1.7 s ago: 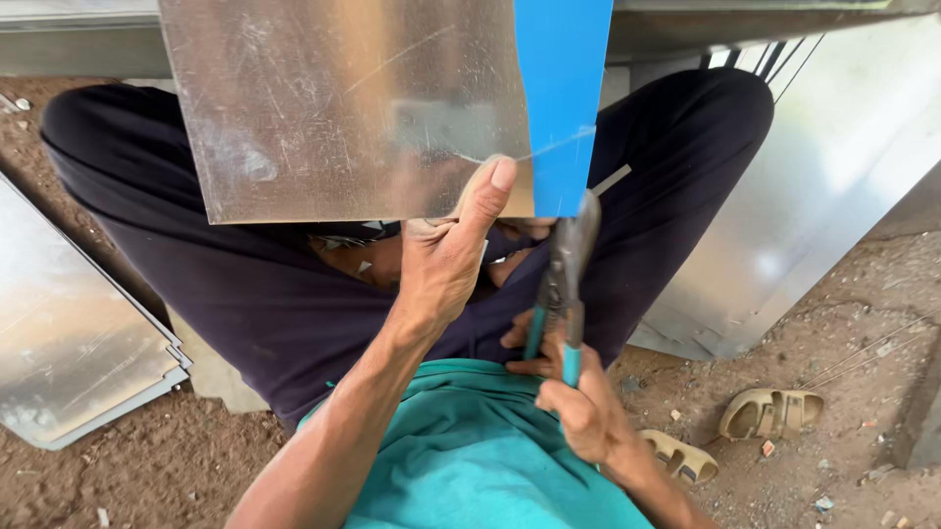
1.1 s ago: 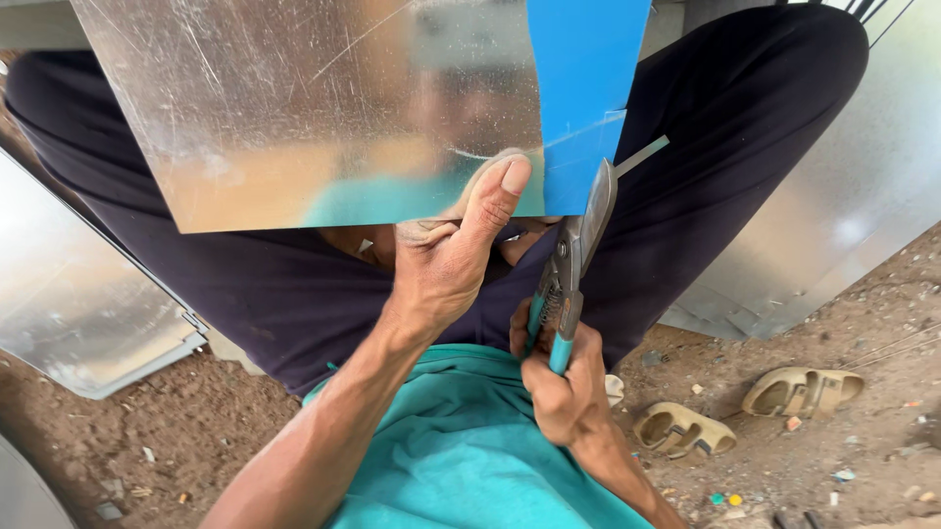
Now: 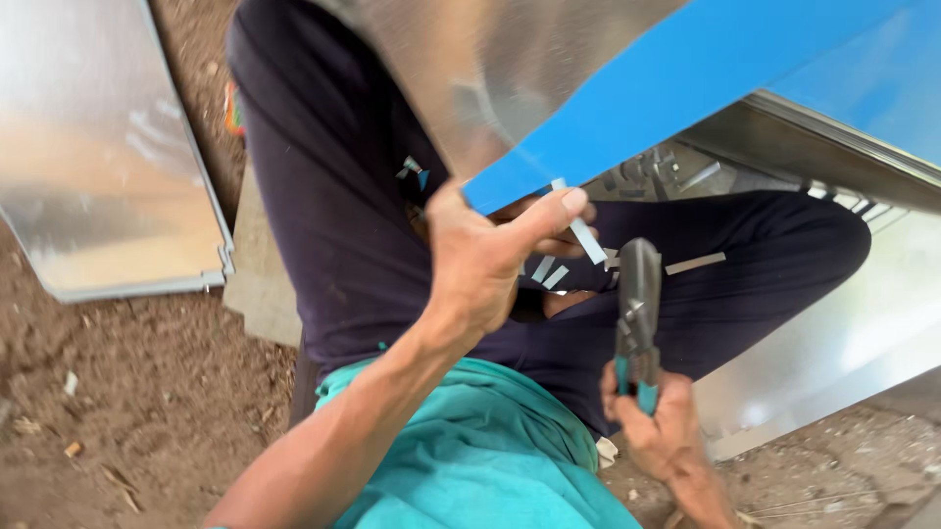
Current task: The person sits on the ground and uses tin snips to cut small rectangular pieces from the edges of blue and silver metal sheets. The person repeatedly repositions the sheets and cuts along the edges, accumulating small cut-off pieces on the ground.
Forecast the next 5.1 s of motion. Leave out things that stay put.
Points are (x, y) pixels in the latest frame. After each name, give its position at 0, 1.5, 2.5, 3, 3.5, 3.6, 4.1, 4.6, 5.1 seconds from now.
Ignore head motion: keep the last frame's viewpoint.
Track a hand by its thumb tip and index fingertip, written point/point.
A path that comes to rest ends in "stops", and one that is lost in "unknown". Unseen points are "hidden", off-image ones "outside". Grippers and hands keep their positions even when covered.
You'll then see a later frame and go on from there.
tin snips with teal handles: (637, 323) (591, 281) (625, 344) (655, 342) (639, 334) (637, 333) (579, 339) (577, 299) (577, 378)
silver metal sheet with blue strip: (588, 71) (582, 118) (632, 155) (643, 170) (626, 175) (627, 180) (715, 212) (741, 190) (819, 126)
left hand: (564, 212)/(550, 204) (525, 219)/(502, 154) (685, 263)/(674, 256) (685, 262)/(672, 256) (682, 258)/(668, 256) (685, 259)/(673, 253) (535, 219)/(535, 198) (553, 215)/(528, 201) (690, 263)/(686, 260)
right hand: (615, 399)/(603, 386) (581, 385)/(563, 335) (577, 414)/(564, 360) (594, 397)/(584, 376) (589, 398)/(580, 372) (587, 394)/(577, 374) (562, 427)/(544, 380) (575, 382)/(570, 377) (563, 423)/(560, 415)

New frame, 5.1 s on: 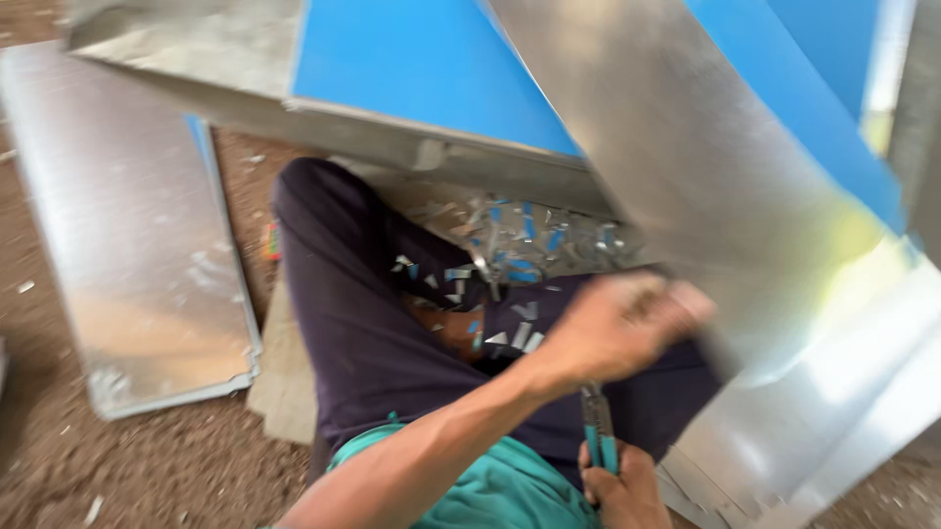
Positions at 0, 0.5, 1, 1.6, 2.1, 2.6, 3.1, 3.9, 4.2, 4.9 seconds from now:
tin snips with teal handles: (597, 423) (576, 375) (550, 335) (621, 360) (602, 378) (583, 341) (611, 370) (653, 370) (624, 416) (595, 335)
silver metal sheet with blue strip: (720, 154) (614, 156) (516, 180) (531, 177) (623, 194) (613, 207) (613, 210) (578, 186) (584, 200) (568, 192)
left hand: (651, 278)/(652, 279) (454, 260)/(458, 249) (427, 316)/(409, 311) (388, 121)/(399, 172) (538, 255)/(541, 260) (499, 263)/(508, 257) (525, 178)/(515, 230) (689, 277)/(690, 280) (567, 232)/(556, 236) (525, 290)/(511, 231)
right hand: (590, 472)/(586, 465) (610, 449)/(592, 430) (607, 396)/(581, 365) (656, 425)/(658, 427) (615, 460)/(592, 427) (600, 422)/(587, 402) (630, 438)/(623, 427) (610, 444)/(594, 425) (622, 486)/(602, 443) (616, 420)/(593, 385)

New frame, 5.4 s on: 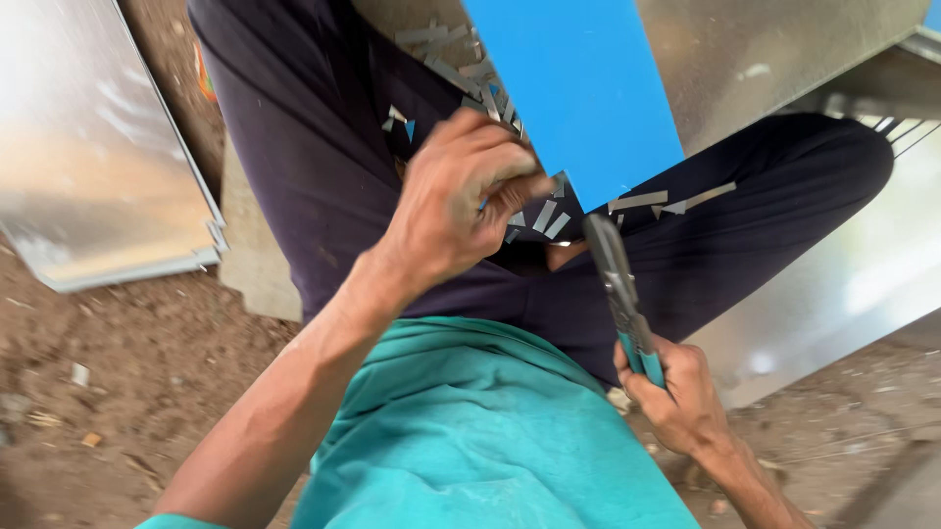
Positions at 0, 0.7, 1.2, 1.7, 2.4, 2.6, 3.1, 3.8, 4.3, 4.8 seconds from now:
tin snips with teal handles: (623, 301) (694, 296) (665, 303) (617, 294) (586, 252) (580, 256) (571, 247) (571, 273) (551, 287) (538, 268)
silver metal sheet with blue strip: (669, 73) (602, 31) outside (382, 45) (33, 172) outside outside (23, 178) (28, 125) (28, 125)
left hand: (546, 192)/(537, 168) (781, 226)/(777, 222) (735, 178)/(713, 170) (186, 14)/outside outside outside outside (123, 251)/(29, 238) outside (351, 203)/(354, 177)
right hand: (632, 373)/(623, 370) (636, 362)/(630, 313) (672, 376)/(682, 358) (598, 375)/(583, 357) (588, 335)/(574, 320) (581, 333)/(567, 319) (575, 323)/(564, 313) (572, 339)/(557, 328) (560, 355)/(546, 344) (587, 351)/(563, 326)

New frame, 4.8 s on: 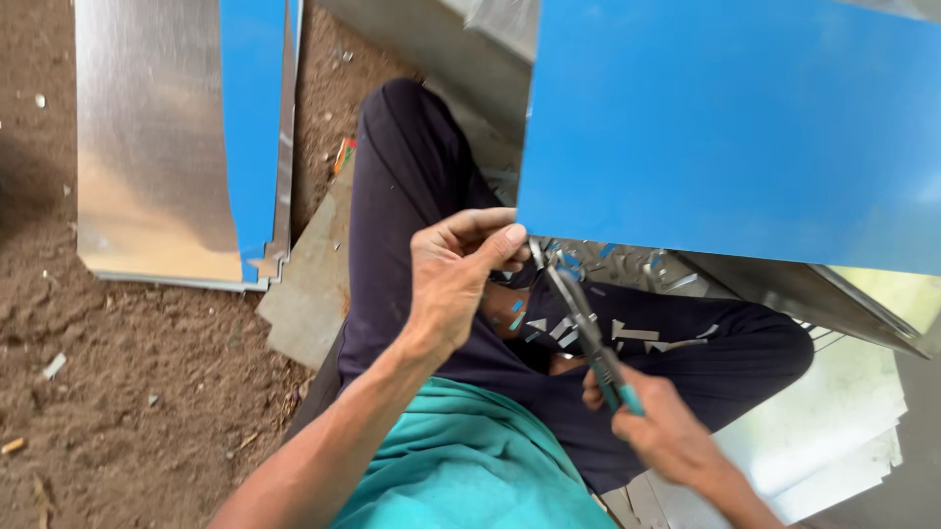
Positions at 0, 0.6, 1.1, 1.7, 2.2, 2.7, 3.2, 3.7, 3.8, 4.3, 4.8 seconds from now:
tin snips with teal handles: (591, 341) (603, 279) (637, 365) (616, 324) (607, 324) (608, 324) (652, 392) (670, 375) (673, 373) (611, 397) (611, 323)
all-blue metal sheet: (735, 129) (622, 105) (694, 59) (756, 149) (753, 182) (767, 201) (786, 185) (763, 214) (766, 216) (787, 179) (674, 157)
left hand: (520, 230)/(521, 216) (500, 230)/(452, 223) (555, 47)/(536, 112) (593, 196)/(599, 194) (627, 228)/(629, 222) (631, 221)/(624, 225) (707, 227)/(675, 246) (745, 309)/(739, 303) (748, 310)/(741, 302) (677, 194)/(652, 193) (587, 238)/(588, 235)
right hand: (617, 420)/(597, 395) (648, 332)/(643, 324) (640, 430)/(634, 430) (581, 404)/(562, 370) (567, 392)/(558, 365) (574, 382)/(560, 378) (598, 437)/(588, 404) (615, 420)/(607, 392) (619, 418)/(609, 396) (604, 449)/(590, 408) (608, 409)/(581, 349)

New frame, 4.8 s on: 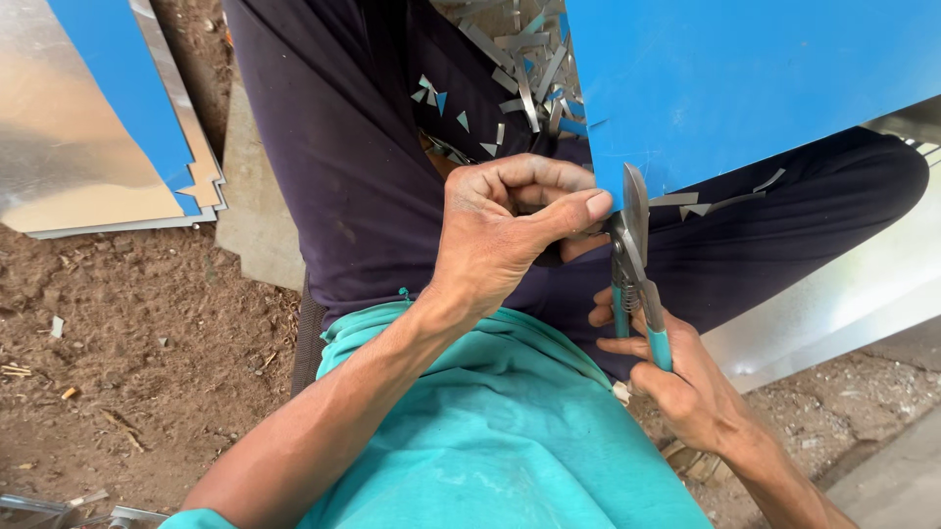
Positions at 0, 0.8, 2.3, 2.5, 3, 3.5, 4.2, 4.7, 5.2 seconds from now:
tin snips with teal handles: (634, 267) (636, 261) (704, 291) (676, 316) (683, 284) (647, 333) (650, 302) (640, 292) (637, 309)
all-blue metal sheet: (735, 73) (754, 70) (743, 80) (772, 45) (725, 44) (734, 91) (696, 90) (703, 84) outside
left hand: (592, 195)/(592, 184) (615, 203)/(606, 194) (796, 254)/(792, 245) (803, 227)/(796, 216) (785, 232)/(777, 213) (748, 242)/(732, 213) (604, 227)/(595, 163) (611, 228)/(583, 177) (663, 172)/(652, 148)
right hand: (640, 379)/(599, 300) (638, 340)/(629, 339) (639, 349)/(624, 325) (635, 382)/(623, 329) (638, 360)/(623, 320) (618, 401)/(601, 360) (662, 387)/(633, 336) (653, 367)/(647, 369) (633, 374)/(624, 374)

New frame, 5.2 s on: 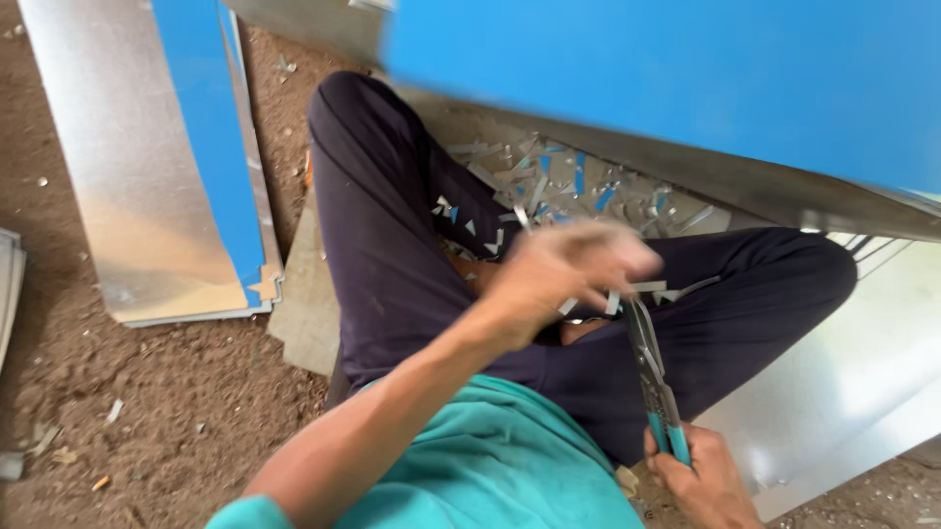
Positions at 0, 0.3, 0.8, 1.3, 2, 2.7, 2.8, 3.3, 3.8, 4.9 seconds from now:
tin snips with teal handles: (654, 382) (620, 348) (595, 303) (604, 328) (647, 331) (657, 363) (674, 366) (669, 367) (687, 356) (583, 314)
all-blue metal sheet: (676, 73) (709, 116) (680, 132) (600, 134) (576, 160) (537, 142) (540, 141) (554, 123) (673, 178) (562, 157)
left hand: (626, 247)/(625, 231) (539, 205)/(546, 201) (540, 223)/(547, 197) (533, 156)/(521, 221) (659, 251)/(658, 251) (651, 254)/(635, 265) (640, 259)/(626, 258) (614, 254)/(606, 230) (736, 292)/(732, 285) (500, 264)/(479, 195)
right hand: (655, 450)/(647, 449) (619, 432)/(598, 402) (594, 394)/(578, 368) (612, 398)/(598, 377) (607, 406)/(598, 369) (633, 423)/(620, 419) (636, 423)/(621, 416) (630, 434)/(615, 406) (630, 416)/(620, 383) (617, 409)/(577, 347)

